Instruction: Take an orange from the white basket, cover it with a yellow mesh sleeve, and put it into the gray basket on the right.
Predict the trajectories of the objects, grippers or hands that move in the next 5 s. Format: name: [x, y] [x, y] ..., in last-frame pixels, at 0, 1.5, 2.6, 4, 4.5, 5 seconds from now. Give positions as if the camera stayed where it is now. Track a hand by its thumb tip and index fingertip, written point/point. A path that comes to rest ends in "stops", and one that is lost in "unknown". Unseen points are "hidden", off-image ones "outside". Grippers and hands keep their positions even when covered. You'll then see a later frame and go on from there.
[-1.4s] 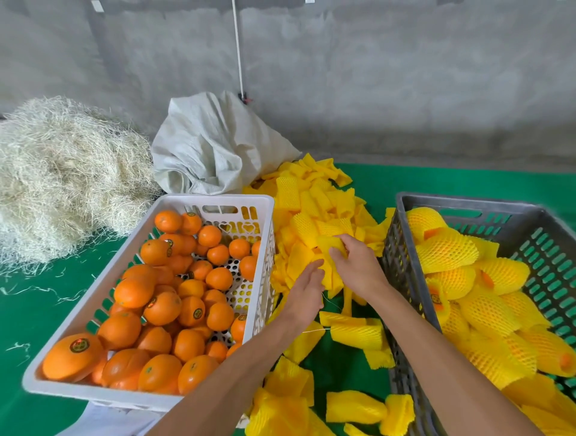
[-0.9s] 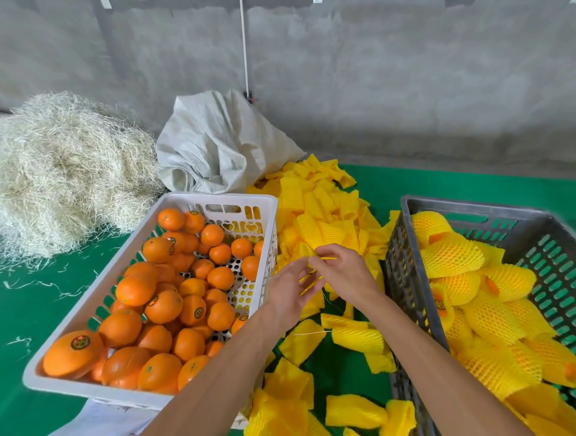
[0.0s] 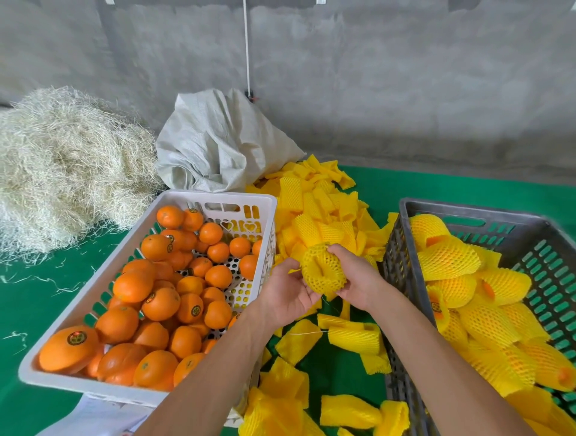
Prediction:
yellow mesh sleeve: [322, 271] [327, 265] [319, 254] [307, 246] [309, 244] [306, 248]
orange: [234, 321] [247, 305] [309, 259] [308, 249] stops
left hand: [310, 263]/[322, 264] [250, 308]/[250, 293] [309, 263]/[311, 241] [290, 245]/[301, 242] stops
right hand: [324, 247]/[327, 255] [335, 237]/[336, 243] [318, 242]/[308, 249] [330, 241]/[325, 247] [334, 246]/[331, 245] [331, 249]/[328, 256]

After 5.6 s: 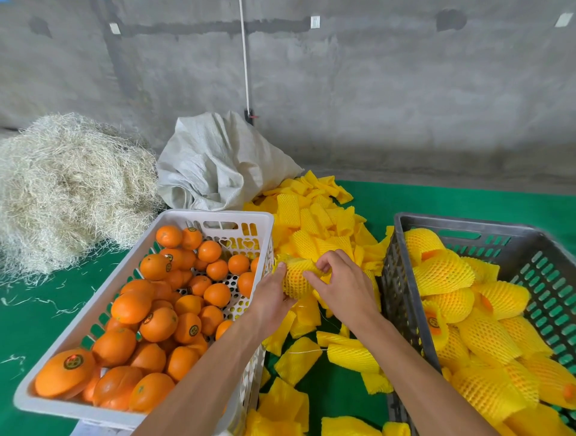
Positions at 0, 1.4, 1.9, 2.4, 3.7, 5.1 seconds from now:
yellow mesh sleeve: [299, 278] [316, 267] [315, 269] [313, 268] [313, 276] [495, 288]
orange: [299, 280] [314, 269] [314, 271] [313, 270] [311, 277] [491, 290]
left hand: [284, 265]/[298, 268] [309, 268]/[296, 263] [294, 263]/[301, 274] [313, 268]/[291, 259] [288, 271]/[297, 281] [273, 258]/[280, 258]
right hand: [306, 273]/[318, 270] [315, 265]/[336, 244] [303, 277]/[320, 259] [314, 267]/[323, 279] [317, 266]/[327, 255] [361, 243]/[360, 247]

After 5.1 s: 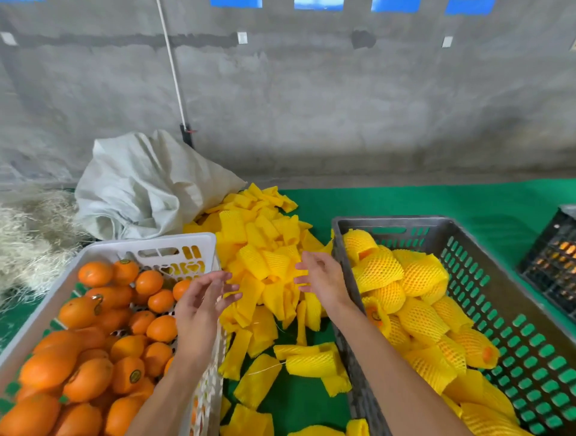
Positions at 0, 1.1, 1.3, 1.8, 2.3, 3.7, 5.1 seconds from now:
yellow mesh sleeve: [295, 351] [279, 351] [269, 329] [274, 276] [248, 276] [299, 269] [279, 277]
orange: [171, 367] [173, 311] [174, 289] [246, 288] [240, 295] [248, 308] [257, 310]
left hand: [217, 280]/[226, 278] [195, 311]/[171, 296] [197, 287]/[171, 269] [247, 279]/[253, 270] [249, 275]/[250, 279] [254, 274]/[259, 287] [263, 282]/[274, 282]
right hand: [305, 251]/[305, 254] [304, 357]/[299, 356] [282, 327]/[286, 330] [270, 274]/[273, 264] [257, 278]/[259, 275] [292, 269]/[300, 278] [279, 252]/[266, 259]

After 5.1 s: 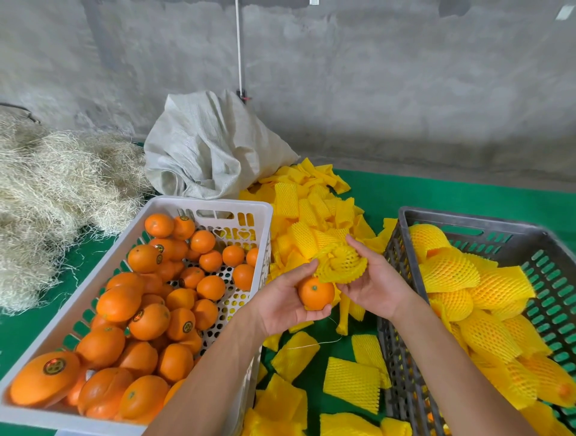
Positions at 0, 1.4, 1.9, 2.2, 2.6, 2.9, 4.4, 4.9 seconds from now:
yellow mesh sleeve: [341, 263] [332, 282] [333, 284] [311, 289] [309, 264] [308, 255] [511, 274] [511, 274]
orange: [316, 292] [323, 267] [312, 276] [307, 278] [313, 278] [308, 267] [485, 247] hidden
left hand: [323, 265]/[331, 266] [318, 259]/[322, 256] [322, 266]/[302, 269] [317, 262]/[297, 271] [311, 260]/[312, 260] [314, 261]/[303, 251] [320, 276]/[308, 251] [309, 377]/[311, 344]
right hand: [343, 236]/[326, 241] [337, 245]/[329, 256] [326, 255]/[322, 256] [315, 258]/[313, 256] [313, 260]/[317, 248] [325, 258]/[324, 241] [426, 223]/[411, 228] [315, 335]/[321, 315]

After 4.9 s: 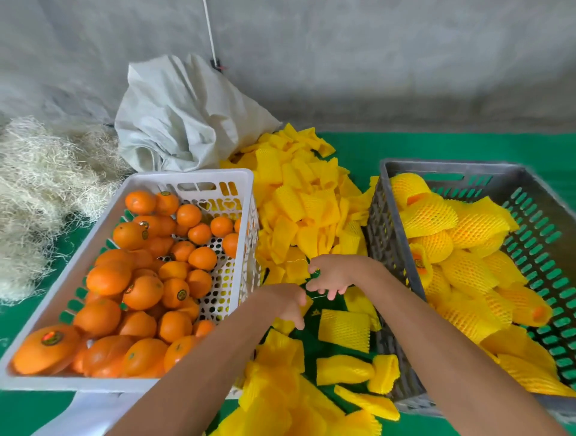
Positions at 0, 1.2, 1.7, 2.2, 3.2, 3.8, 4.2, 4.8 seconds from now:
yellow mesh sleeve: [290, 319] [307, 230] [294, 227] [305, 225] [310, 224] [320, 213] [315, 219] [311, 222]
orange with sticker: [175, 293] [175, 293] [175, 293] [175, 293] [175, 293] [175, 293] [185, 279] [202, 258]
left hand: [303, 326]/[304, 298] [317, 246]/[307, 227] [288, 227]/[283, 220] [299, 227]/[307, 230] [295, 216]/[308, 218] [263, 207]/[278, 208] [217, 246]/[215, 236] [206, 278]/[208, 254]
right hand: [305, 288]/[311, 270] [314, 208]/[312, 225] [306, 217]/[301, 220] [320, 214]/[312, 216] [315, 209]/[306, 213] [327, 187]/[317, 193] [320, 191]/[318, 198] [316, 193]/[314, 197]

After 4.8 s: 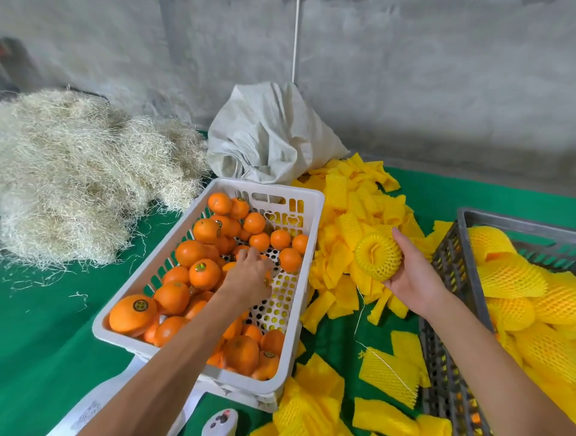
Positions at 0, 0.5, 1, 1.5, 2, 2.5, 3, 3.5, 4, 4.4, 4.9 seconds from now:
yellow mesh sleeve: [377, 256] [389, 250] [385, 265] [373, 273] [369, 281] [356, 278] [372, 244] [523, 233] [575, 266] stops
orange with sticker: [265, 267] [374, 240] [380, 249] [379, 252] [365, 264] [351, 268] [371, 249] [517, 233] [571, 268] stops
left hand: [264, 286]/[270, 264] [382, 237]/[371, 237] [383, 243]/[381, 242] [383, 243]/[381, 244] [386, 269]/[361, 258] [359, 263]/[338, 251] [366, 268]/[358, 236] [371, 261]/[363, 246] [330, 236]/[335, 230] [275, 282]/[269, 273] [273, 296]/[272, 281]
right hand: [390, 230]/[383, 232] [395, 229]/[389, 228] [389, 232]/[380, 236] [387, 235]/[375, 245] [380, 238]/[380, 244] [357, 250]/[357, 253] [357, 247]/[380, 249] [515, 225]/[496, 223] [372, 255]/[382, 244] [347, 301]/[352, 297] [349, 305]/[356, 300]

